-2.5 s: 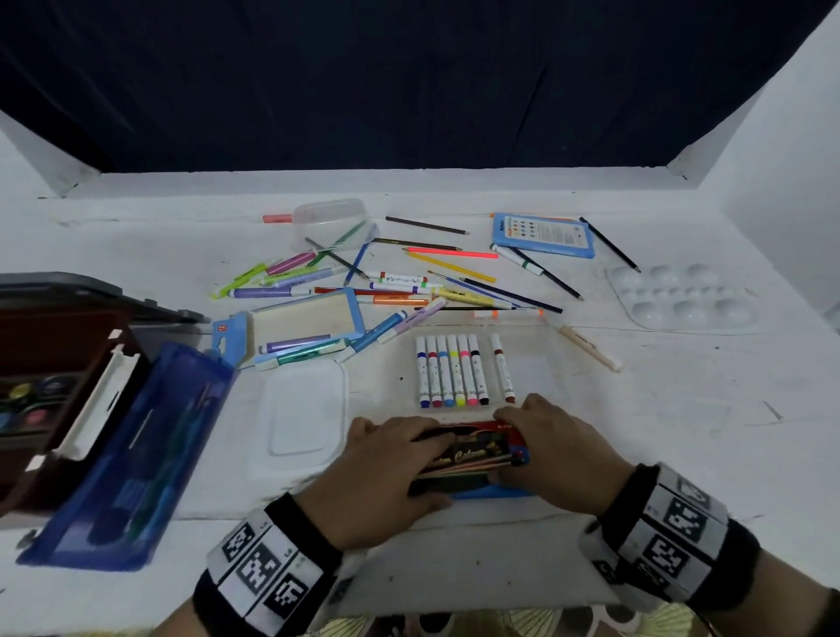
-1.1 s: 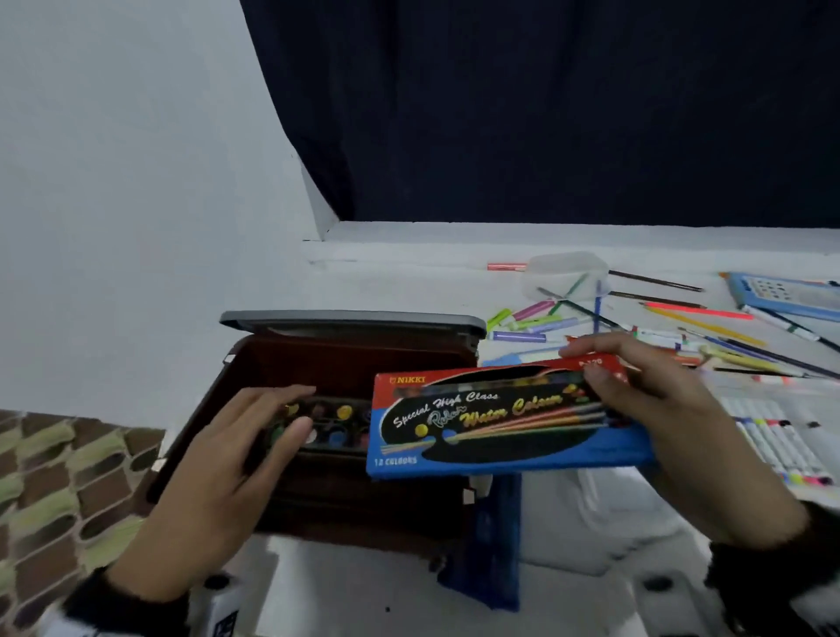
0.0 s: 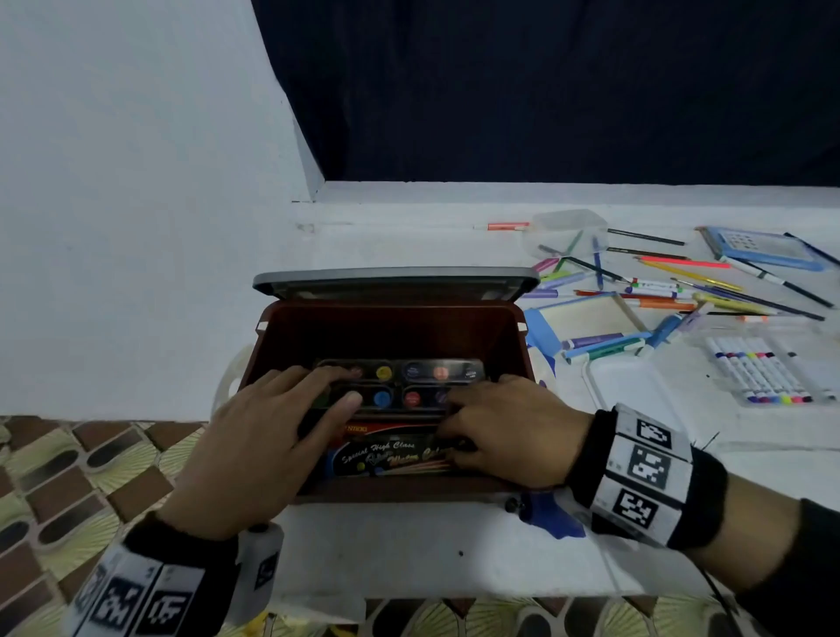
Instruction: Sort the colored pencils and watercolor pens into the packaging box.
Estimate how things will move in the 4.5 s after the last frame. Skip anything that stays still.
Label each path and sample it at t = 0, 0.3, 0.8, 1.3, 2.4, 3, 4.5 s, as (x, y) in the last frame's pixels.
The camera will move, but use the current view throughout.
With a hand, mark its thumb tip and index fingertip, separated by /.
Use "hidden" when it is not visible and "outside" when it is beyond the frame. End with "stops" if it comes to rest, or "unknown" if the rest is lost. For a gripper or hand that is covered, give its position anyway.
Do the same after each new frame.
red and blue watercolor paint box: (387, 450) (396, 452) (418, 454) (418, 454) hidden hidden hidden
white marker with orange band: (766, 319) (766, 319) (766, 319) (766, 319) (766, 319) (781, 325) outside
white marker with red band: (654, 284) (654, 284) (654, 284) (654, 284) (654, 284) (654, 287) (833, 376)
left hand: (351, 400)/(354, 376) (358, 401)/(362, 373) (591, 378)/(587, 389) (774, 390)/(768, 396) (755, 319)/(726, 313) (649, 280)/(652, 281) outside/(839, 348)
right hand: (441, 450)/(433, 436) (441, 428)/(421, 407) (663, 401)/(649, 392) outside (792, 314)/(777, 311) (804, 324)/(804, 320) outside

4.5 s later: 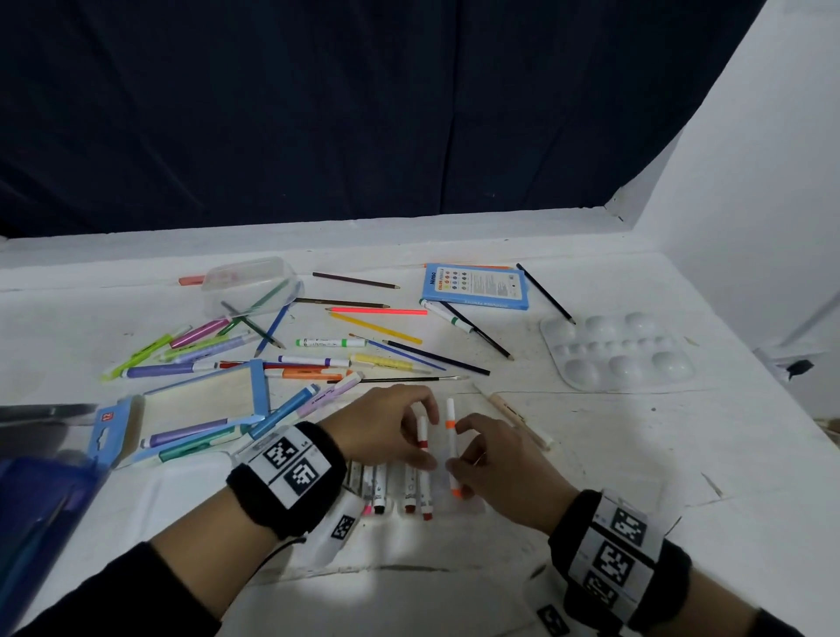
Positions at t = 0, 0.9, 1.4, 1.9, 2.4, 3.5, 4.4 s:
white marker with orange band: (453, 447) (436, 477) (444, 479) (442, 480) (442, 479) stops
white marker with red band: (424, 462) (423, 475) stops
white marker with light green band: (329, 343) (329, 343) (329, 343) (329, 343) (329, 343) (325, 335) (416, 349)
left hand: (437, 466)/(436, 426) (425, 496)/(426, 423) (433, 499)/(419, 435) (431, 501)/(418, 441) (430, 505)/(422, 434) (305, 364)/(303, 356) (346, 380)/(334, 344)
right hand: (445, 457)/(447, 429) (419, 481)/(430, 453) (429, 492)/(421, 447) (417, 508)/(432, 461) (428, 501)/(428, 442) (349, 335)/(339, 330) (423, 358)/(419, 365)

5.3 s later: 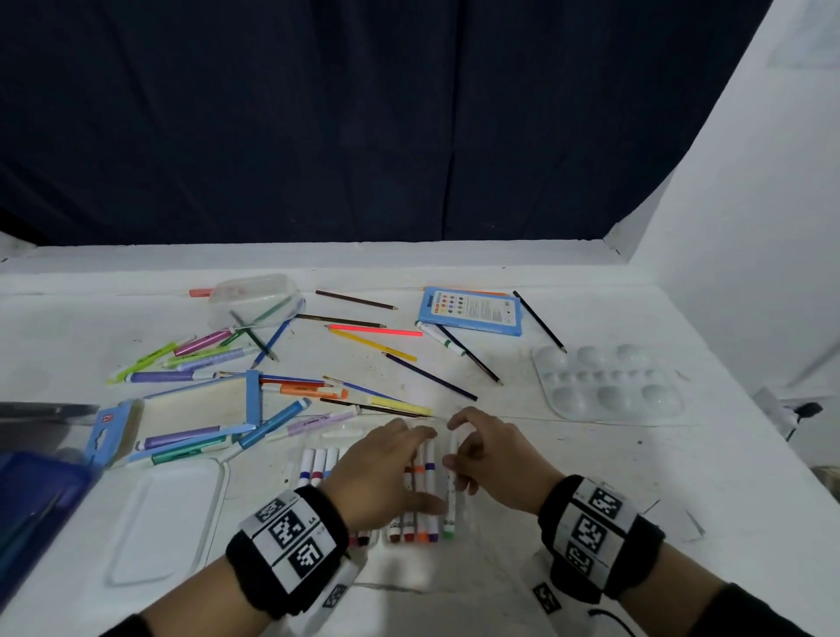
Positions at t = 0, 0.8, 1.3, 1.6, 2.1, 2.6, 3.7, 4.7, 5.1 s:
clear plastic color pen case: (385, 491) (385, 491) (385, 491) (385, 491) (385, 491) (385, 491) (380, 488) (320, 519) (311, 535)
white marker with dark green band: (441, 339) (441, 339) (441, 339) (441, 339) (440, 339) (460, 384) (455, 492) (311, 600) hidden
left hand: (452, 503)/(441, 425) (440, 514)/(434, 439) (438, 515)/(432, 446) (440, 514)/(429, 442) (440, 511)/(427, 445) (439, 512)/(427, 443) (405, 494)/(404, 440) (252, 503)/(270, 485) (262, 595)/(297, 500)
right hand: (444, 456)/(449, 434) (438, 521)/(432, 443) (439, 523)/(437, 456) (443, 391)/(447, 385) (451, 364)/(455, 361) (451, 367)/(462, 371) (438, 507)/(445, 461) (399, 548)/(420, 546) (326, 586)/(328, 474)

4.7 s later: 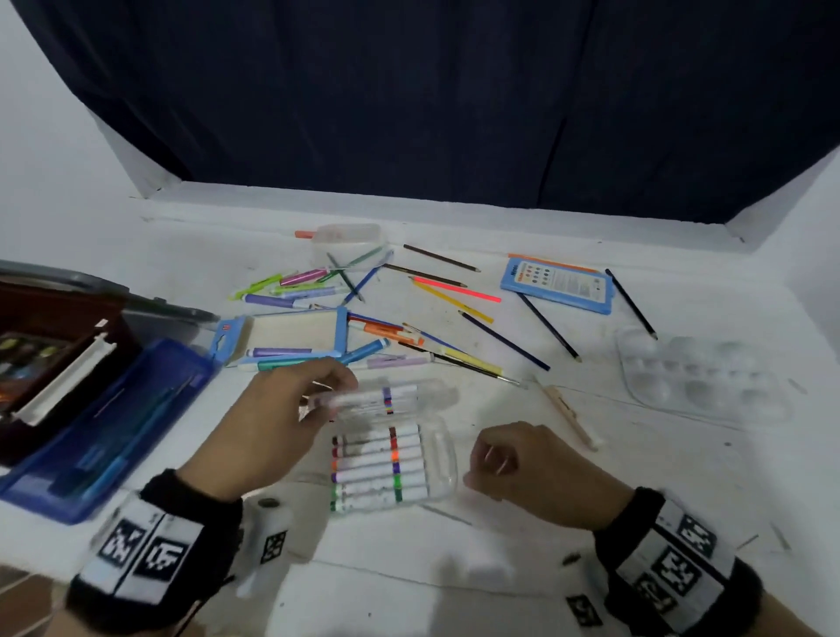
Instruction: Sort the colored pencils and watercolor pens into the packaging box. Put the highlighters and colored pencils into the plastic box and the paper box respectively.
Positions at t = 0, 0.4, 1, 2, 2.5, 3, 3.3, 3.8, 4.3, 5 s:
clear plastic color pen case: (390, 440) (378, 454) (397, 456) (94, 366) (80, 363) (79, 365) (64, 364) (58, 357) stops
translucent white plastic lid: (266, 412) (266, 412) (266, 412) (266, 412) (266, 412) (266, 412) (266, 412) (266, 412) (349, 439) (421, 415)
left hand: (340, 407)/(358, 394) (338, 486)/(373, 418) (331, 488)/(366, 421) outside outside outside outside outside/(30, 369) (213, 363)/(223, 363) (361, 255)/(367, 212)
right hand: (460, 476)/(480, 479) (391, 492)/(402, 402) (382, 498)/(397, 402) outside/(15, 307) outside/(14, 326) (4, 390)/(36, 347) outside/(13, 331) (195, 402)/(204, 382) (332, 435)/(348, 420) (378, 389)/(412, 364)

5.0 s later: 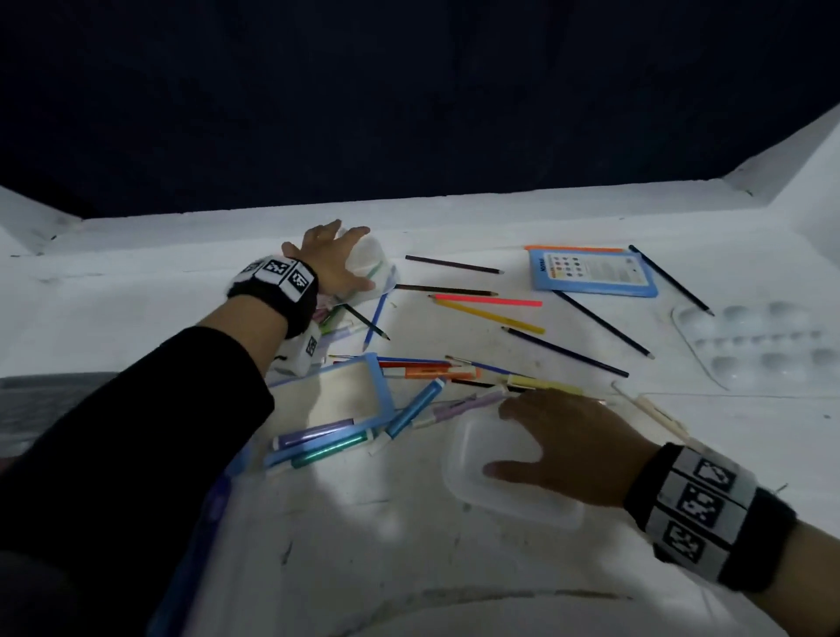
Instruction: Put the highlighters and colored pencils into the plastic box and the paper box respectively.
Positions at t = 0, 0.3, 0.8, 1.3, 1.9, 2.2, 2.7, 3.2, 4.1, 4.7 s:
translucent white plastic lid: (514, 470) (500, 457) (529, 419) (569, 487) (530, 510) (542, 499) (547, 480) stops
clear plastic container: (357, 265) (353, 268) (355, 211) (440, 459) (530, 506) (538, 487) (545, 469) stops
blue-edged cardboard pencil tray: (319, 405) (319, 405) (319, 405) (319, 405) (319, 405) (319, 405) (319, 405) (316, 397) (402, 336) (360, 574)
blue neon colored pencil box sleeve: (593, 272) (593, 272) (593, 272) (593, 272) (593, 272) (593, 272) (593, 272) (589, 269) (593, 305) (633, 591)
purple highlighter: (315, 433) (315, 433) (315, 433) (315, 433) (315, 433) (315, 433) hidden hidden (448, 341) (422, 547)
left hand: (371, 283)/(363, 229) (370, 287)/(364, 232) (386, 240)/(311, 122) (459, 560)/(388, 435) (551, 611)/(490, 483) (540, 578)/(511, 446) (389, 454)/(406, 383) (366, 434)/(365, 344) (368, 315)/(384, 292) (292, 542)/(234, 530)
right hand: (485, 469)/(494, 415) (488, 509)/(488, 405) (539, 489)/(520, 348) (613, 514)/(597, 421) (638, 487)/(593, 476) (635, 457)/(622, 486) (637, 307)/(655, 328) (575, 299)/(562, 260) (673, 277)/(626, 241) (637, 543)/(607, 496)

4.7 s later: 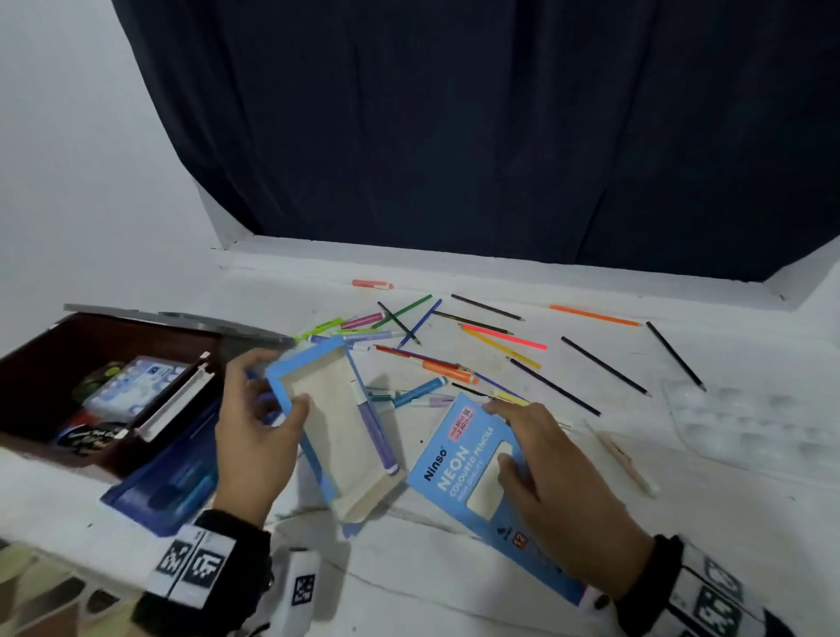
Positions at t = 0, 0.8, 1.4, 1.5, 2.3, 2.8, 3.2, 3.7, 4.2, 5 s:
blue-edged cardboard pencil tray: (335, 431) (321, 487) (321, 502) (321, 502) (321, 502) (321, 502) (332, 500) (303, 531) (322, 507) (325, 487)
blue neon colored pencil box sleeve: (496, 494) (463, 565) (453, 593) (453, 591) (452, 591) (451, 591) (458, 590) (454, 576) (433, 561) (462, 563)
purple highlighter: (375, 433) (345, 456) (353, 471) (353, 472) (335, 399) (375, 364) (371, 356) stops
left hand: (305, 397)/(281, 364) (308, 456)/(335, 442) (348, 471)/(344, 477) (349, 474)/(336, 478) (337, 408)/(337, 404) (368, 350)/(375, 324) (332, 514)/(362, 468) (302, 511)/(302, 505) (296, 528)/(307, 523) (347, 553)/(381, 453)
right hand: (495, 447)/(480, 407) (412, 562)/(425, 498) (392, 582)/(387, 515) (392, 577)/(388, 514) (391, 574)/(385, 515) (392, 575)/(384, 516) (406, 567)/(403, 512) (411, 628)/(429, 507) (389, 593)/(404, 492) (421, 610)/(428, 492)

